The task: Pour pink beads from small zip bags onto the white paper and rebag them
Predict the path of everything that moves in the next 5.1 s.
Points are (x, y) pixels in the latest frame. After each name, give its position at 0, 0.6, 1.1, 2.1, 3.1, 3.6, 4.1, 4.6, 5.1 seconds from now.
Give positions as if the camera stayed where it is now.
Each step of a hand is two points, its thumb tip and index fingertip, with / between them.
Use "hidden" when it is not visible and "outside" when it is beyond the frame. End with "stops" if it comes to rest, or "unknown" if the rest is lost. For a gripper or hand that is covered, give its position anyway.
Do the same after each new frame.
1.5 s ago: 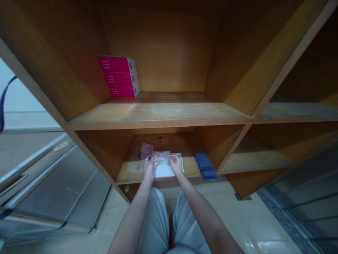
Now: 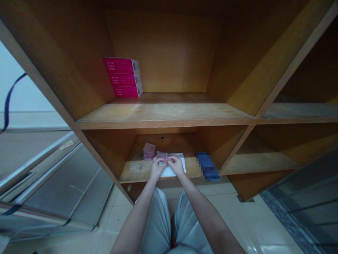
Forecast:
small clear zip bag: (162, 157) (162, 157) (163, 156) (163, 157) (162, 158) (162, 157) (159, 155) (156, 157) (155, 159)
left hand: (166, 162)/(165, 162) (164, 162)/(165, 162) (163, 162)/(164, 163) (163, 161)/(163, 161) (158, 160)/(159, 157) (158, 159)/(156, 155) (154, 157)/(153, 155) (159, 164)/(160, 157) (159, 165)/(158, 153)
right hand: (169, 161)/(166, 160) (168, 162)/(165, 161) (168, 162)/(167, 162) (169, 161)/(168, 160) (170, 158)/(166, 157) (166, 158)/(166, 155) (165, 155)/(164, 153) (162, 156)/(161, 158) (163, 158)/(162, 159)

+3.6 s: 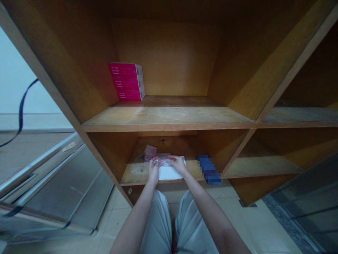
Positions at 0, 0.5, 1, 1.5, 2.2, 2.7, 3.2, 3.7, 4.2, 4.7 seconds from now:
small clear zip bag: (163, 159) (161, 157) (157, 160) (157, 161) (155, 163) (150, 161) (147, 162) (150, 162) (156, 162) (158, 161)
left hand: (159, 162)/(158, 158) (155, 159)/(154, 157) (161, 166)/(161, 160) (161, 167)/(160, 155) (158, 165)/(157, 155) (153, 164)/(152, 158) (151, 165)/(150, 158) (154, 166)/(154, 159) (159, 166)/(159, 158) (161, 165)/(160, 158)
right hand: (167, 161)/(167, 157) (167, 157)/(165, 156) (164, 159)/(163, 160) (165, 161)/(164, 162) (162, 162)/(161, 163) (171, 153)/(168, 152) (164, 157)/(161, 152) (166, 155)/(162, 152) stops

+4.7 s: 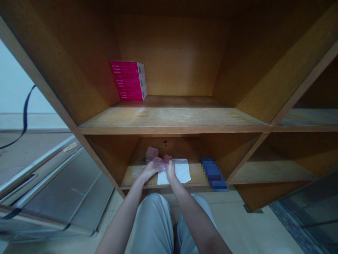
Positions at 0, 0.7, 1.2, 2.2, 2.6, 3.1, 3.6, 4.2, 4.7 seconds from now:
small clear zip bag: (160, 164) (160, 164) (159, 163) (143, 166) stops
left hand: (163, 169)/(162, 161) (163, 168)/(163, 160) (162, 167)/(162, 160) (148, 166)/(146, 161) stops
right hand: (169, 158)/(164, 155) (171, 159)/(166, 156) (170, 159)/(165, 156) (160, 162)/(158, 162) (162, 164)/(159, 164) (163, 166)/(160, 166) (165, 166)/(162, 169) (175, 169)/(174, 162) (174, 169)/(173, 164)

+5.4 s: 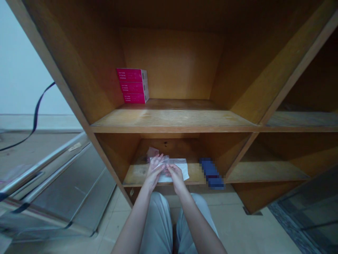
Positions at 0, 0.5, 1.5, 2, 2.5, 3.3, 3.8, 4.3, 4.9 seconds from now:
small clear zip bag: (160, 164) (165, 163) (166, 167) (166, 174) stops
left hand: (164, 166)/(160, 156) (158, 168)/(160, 164) (159, 169)/(160, 167) (161, 168)/(162, 166) (164, 166)/(164, 165) (166, 168)/(166, 167) stops
right hand: (168, 166)/(166, 168) (174, 165)/(171, 166) (176, 165)/(173, 165) (174, 165)/(173, 169) (172, 166)/(170, 168) (171, 166)/(170, 169) (169, 167)/(169, 167) stops

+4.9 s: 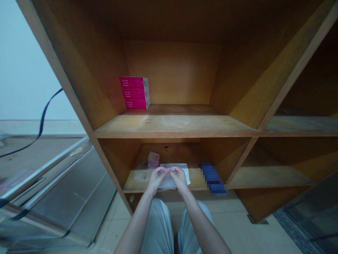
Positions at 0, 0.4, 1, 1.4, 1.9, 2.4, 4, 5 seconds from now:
small clear zip bag: (167, 179) (167, 179) (167, 178) (167, 178) (167, 177) (167, 171) (188, 157) (188, 157)
left hand: (168, 171)/(167, 171) (167, 171)/(167, 171) (165, 171)/(166, 172) (163, 171)/(165, 169) (162, 170)/(165, 168) (162, 172)/(163, 170) (155, 170)/(156, 169) (155, 170)/(156, 170)
right hand: (169, 171)/(168, 171) (169, 171)/(169, 171) (170, 170)/(169, 171) (171, 170)/(169, 171) (173, 169)/(169, 170) (176, 168)/(175, 163) (188, 156)/(187, 156) (188, 159)/(187, 154)

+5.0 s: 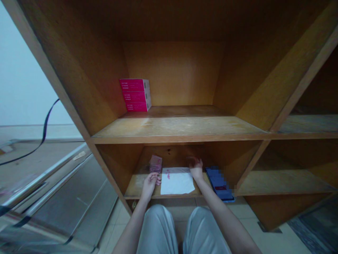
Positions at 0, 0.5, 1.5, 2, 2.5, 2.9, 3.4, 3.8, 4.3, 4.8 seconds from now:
small clear zip bag of pink beads: (156, 162) (156, 162) (156, 162) (156, 162) (153, 154) (153, 152) (159, 166) (158, 174) stops
left hand: (157, 175)/(158, 175) (158, 176)/(158, 176) (157, 165)/(158, 166) (156, 162)/(158, 163) (150, 153)/(152, 151) (148, 151)/(149, 150) (151, 165)/(151, 165) (154, 177)/(149, 169) (159, 176)/(160, 175) (161, 176)/(161, 178)
right hand: (192, 163)/(191, 158) (192, 171)/(190, 166) (192, 172)/(190, 167) (192, 172)/(191, 167) (192, 171)/(191, 167) (192, 171)/(190, 167) (175, 170)/(174, 168) (167, 175)/(167, 175) (161, 177)/(160, 180) (163, 177)/(162, 179)

